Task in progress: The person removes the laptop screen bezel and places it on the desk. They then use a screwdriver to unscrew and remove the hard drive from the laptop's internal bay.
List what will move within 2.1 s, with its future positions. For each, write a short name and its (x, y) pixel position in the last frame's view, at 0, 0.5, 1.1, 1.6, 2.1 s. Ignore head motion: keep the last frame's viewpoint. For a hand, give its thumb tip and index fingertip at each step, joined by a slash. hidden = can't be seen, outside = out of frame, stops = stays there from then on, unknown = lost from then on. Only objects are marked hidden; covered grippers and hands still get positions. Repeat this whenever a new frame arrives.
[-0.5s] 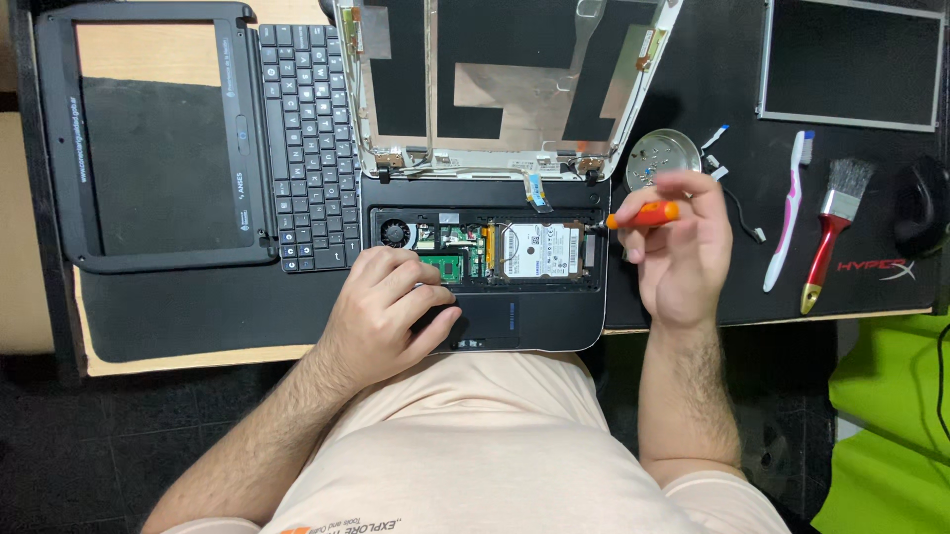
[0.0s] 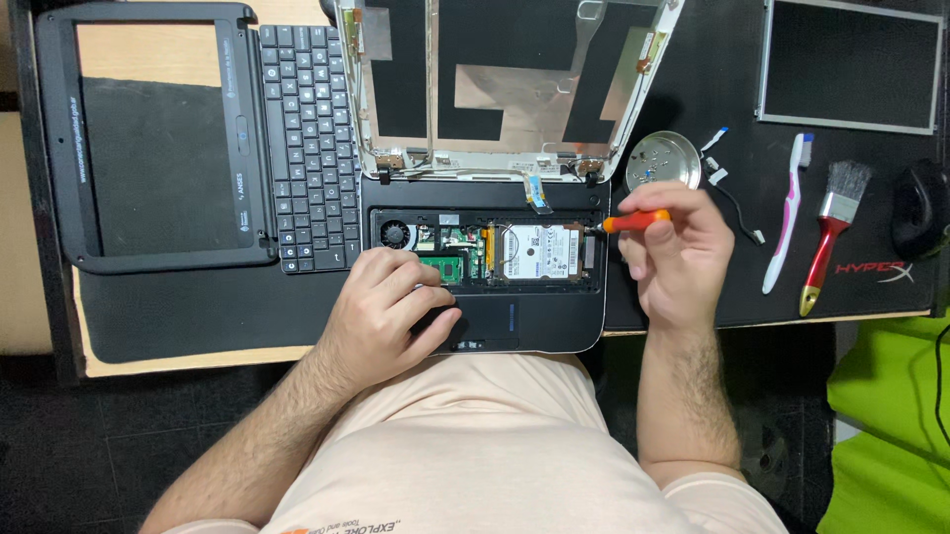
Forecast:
orange-handled screwdriver: (629, 223) (633, 216) (673, 212) (751, 182) (761, 200)
right hand: (665, 217)/(651, 206) (682, 208)/(633, 181) (656, 204)/(631, 201) (755, 172)/(718, 166) (768, 199)/(734, 184)

